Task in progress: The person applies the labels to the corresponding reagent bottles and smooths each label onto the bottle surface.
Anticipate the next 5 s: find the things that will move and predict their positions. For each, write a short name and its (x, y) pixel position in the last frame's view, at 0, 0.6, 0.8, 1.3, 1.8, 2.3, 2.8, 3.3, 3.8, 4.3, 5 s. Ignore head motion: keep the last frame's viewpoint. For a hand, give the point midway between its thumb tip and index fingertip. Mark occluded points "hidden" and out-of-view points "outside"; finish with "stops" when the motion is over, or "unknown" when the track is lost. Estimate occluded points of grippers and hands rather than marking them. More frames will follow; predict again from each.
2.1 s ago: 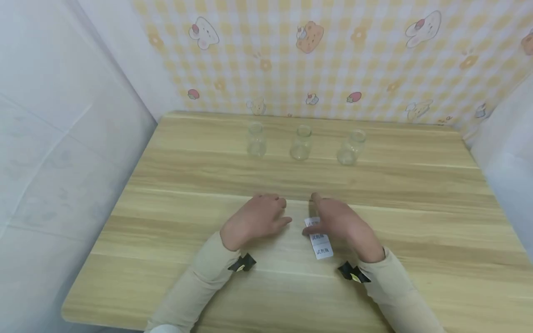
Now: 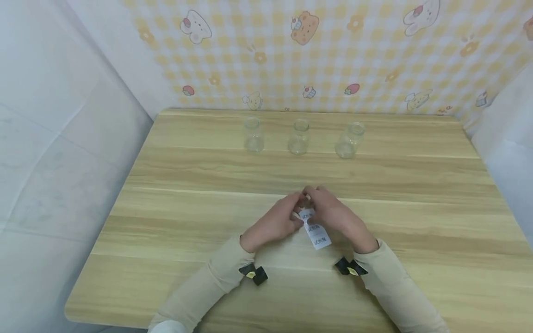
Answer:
white label backing strip: (315, 229) (299, 204) (296, 198) (293, 195) (293, 198) (295, 199) (295, 196) (289, 194) (282, 198) (279, 215) (276, 238)
white printed label: (307, 216) (294, 189) (295, 182) (292, 176) (294, 178) (293, 177) (290, 175) (288, 174) (270, 166) (273, 169) (289, 182)
white printed label: (314, 228) (298, 205) (295, 200) (292, 195) (294, 198) (296, 197) (294, 194) (289, 194) (282, 200) (279, 215) (274, 236)
left hand: (302, 214) (288, 194) (287, 184) (282, 173) (295, 190) (296, 189) (293, 187) (280, 181) (260, 173) (263, 177) (283, 187)
right hand: (303, 212) (300, 199) (299, 195) (299, 191) (299, 194) (299, 194) (298, 190) (296, 188) (286, 197) unknown

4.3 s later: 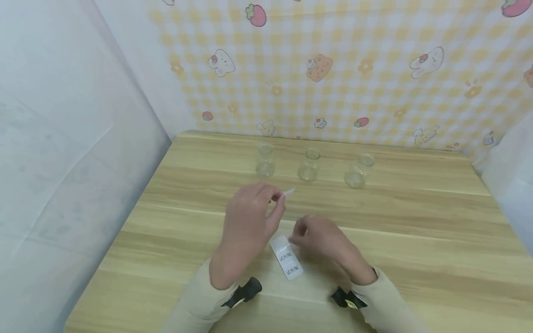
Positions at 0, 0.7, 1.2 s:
white label backing strip: (292, 236) (288, 259) (288, 259)
white printed label: (288, 192) (302, 205) (301, 195)
white printed label: (292, 236) (287, 256) (287, 256)
left hand: (278, 199) (296, 210) (294, 202)

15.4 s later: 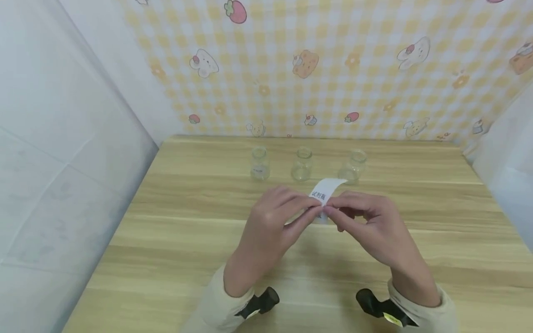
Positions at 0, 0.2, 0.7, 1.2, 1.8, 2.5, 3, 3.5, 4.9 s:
white label backing strip: (324, 196) (321, 195) (315, 198) (302, 220) (287, 259) stops
white printed label: (319, 195) (316, 195) (307, 191) (283, 179) (297, 190) (311, 195) (309, 198) (310, 195) (306, 165)
left hand: (319, 211) (317, 206) (298, 193) (270, 183) (286, 193) (313, 209) (300, 199) (300, 197) (297, 166)
right hand: (322, 213) (320, 210) (322, 204) (308, 226) (300, 236) (316, 198) (316, 202) (316, 199) (309, 166)

